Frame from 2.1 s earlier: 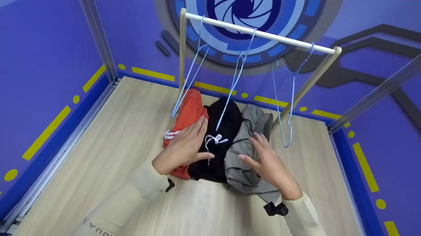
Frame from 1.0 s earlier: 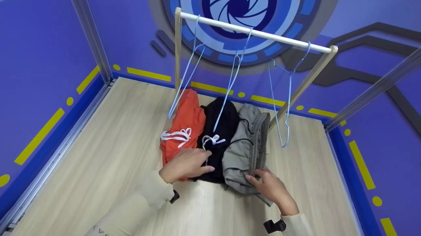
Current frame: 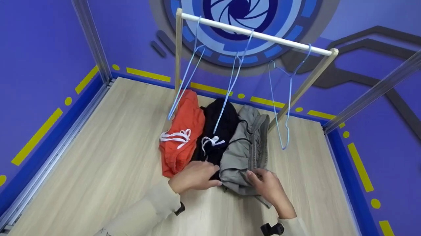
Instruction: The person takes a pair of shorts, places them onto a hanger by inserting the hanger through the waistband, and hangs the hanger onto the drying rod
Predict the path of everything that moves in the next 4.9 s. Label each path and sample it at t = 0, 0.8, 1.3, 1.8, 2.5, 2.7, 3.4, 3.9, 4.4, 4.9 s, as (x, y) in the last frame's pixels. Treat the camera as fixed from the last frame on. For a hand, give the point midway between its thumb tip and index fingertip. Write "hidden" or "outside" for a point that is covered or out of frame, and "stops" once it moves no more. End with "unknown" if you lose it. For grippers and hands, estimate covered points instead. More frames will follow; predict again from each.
left hand: (220, 181) (234, 182) (243, 173) (242, 173) (239, 175) (240, 174) (241, 168) (240, 170) (238, 163) (237, 164)
right hand: (249, 174) (250, 164) (250, 160) (248, 159) (242, 166) (245, 165) (242, 165) (243, 164) (281, 156) (301, 143)

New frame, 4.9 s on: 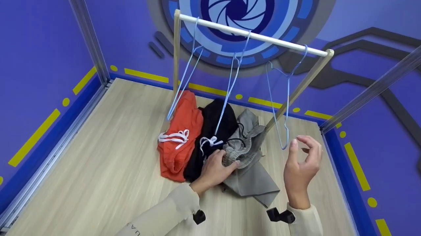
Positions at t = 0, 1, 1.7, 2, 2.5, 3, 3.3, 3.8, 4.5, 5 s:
light blue wire hanger: (282, 93) (282, 93) (281, 92) (280, 93) (276, 91) (280, 93) (283, 90) (285, 89) (285, 105) (287, 115)
left hand: (235, 164) (233, 162) (233, 162) (233, 162) (233, 163) (233, 162) (233, 162) (233, 161) (228, 154) (227, 150)
right hand: (298, 142) (286, 128) (281, 127) (280, 126) (281, 125) (285, 126) (287, 126) (292, 130) (294, 152) (295, 164)

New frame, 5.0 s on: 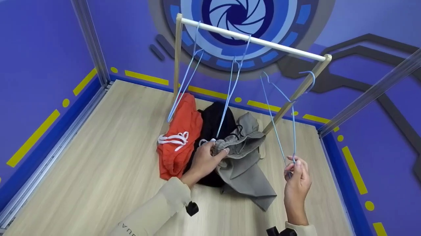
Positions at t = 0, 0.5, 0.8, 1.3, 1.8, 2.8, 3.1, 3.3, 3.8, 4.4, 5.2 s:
gray shorts: (243, 159) (241, 160) (239, 159) (236, 159) (234, 159) (231, 159) stops
light blue wire hanger: (286, 118) (274, 129) (266, 132) (265, 137) (265, 141) (272, 150) (275, 152) (276, 153) (273, 157) (261, 159) (248, 158)
left hand: (226, 152) (220, 148) (215, 147) (208, 144) (203, 142) (198, 139) (198, 137) stops
right hand: (294, 167) (293, 175) (295, 179) (298, 183) (302, 186) (316, 194) (323, 198) (327, 200) (327, 201) (316, 197) (304, 194)

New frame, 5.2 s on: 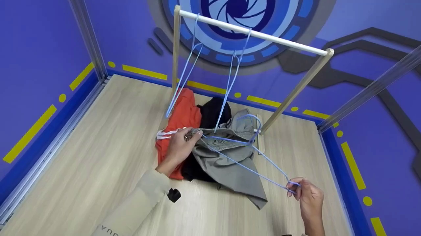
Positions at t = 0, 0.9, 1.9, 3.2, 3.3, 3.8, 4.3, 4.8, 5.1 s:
gray shorts: (229, 157) (229, 159) (230, 161) (229, 162) (229, 162) (229, 165) (223, 171) (221, 173) (220, 175)
light blue wire hanger: (247, 154) (241, 159) (234, 159) (233, 161) (235, 161) (239, 164) (240, 164) (241, 161) (241, 159)
left hand: (200, 132) (206, 136) (216, 147) (221, 155) (222, 155) (228, 163) (231, 163) (232, 160) (231, 157)
right hand: (303, 190) (293, 186) (291, 186) (295, 187) (297, 188) (308, 187) (304, 182) (269, 174) (254, 171)

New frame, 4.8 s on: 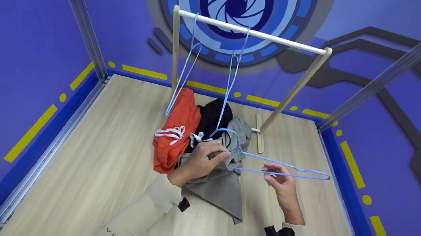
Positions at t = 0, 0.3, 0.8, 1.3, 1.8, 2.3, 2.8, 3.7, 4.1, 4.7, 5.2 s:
light blue wire hanger: (240, 160) (239, 158) (239, 157) (240, 157) (239, 158) (237, 159) (233, 156) (227, 150) (222, 148) (219, 145) (221, 150)
left hand: (231, 158) (230, 156) (229, 155) (230, 156) (229, 156) (228, 156) (225, 154) (219, 149) (215, 146) (212, 144) (213, 149)
right hand: (268, 173) (253, 169) (240, 165) (234, 166) (235, 166) (245, 163) (251, 165) (271, 160) (277, 156) (283, 155) (286, 158)

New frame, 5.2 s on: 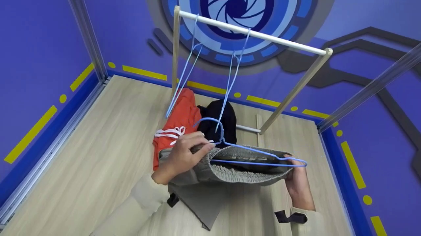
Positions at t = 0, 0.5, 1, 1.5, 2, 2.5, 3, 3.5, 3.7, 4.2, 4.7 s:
gray shorts: (218, 178) (216, 177) (214, 177) (213, 178) (211, 178) (210, 180) (208, 180) (207, 177) (207, 177) (206, 178) (207, 181)
left hand: (214, 150) (213, 153) (213, 154) (214, 153) (215, 155) (217, 157) (217, 159) (214, 155) stops
right hand: (286, 158) (286, 159) (286, 159) (282, 158) (277, 159) (270, 159) (262, 153) (263, 157) (260, 157) (256, 155) (250, 167)

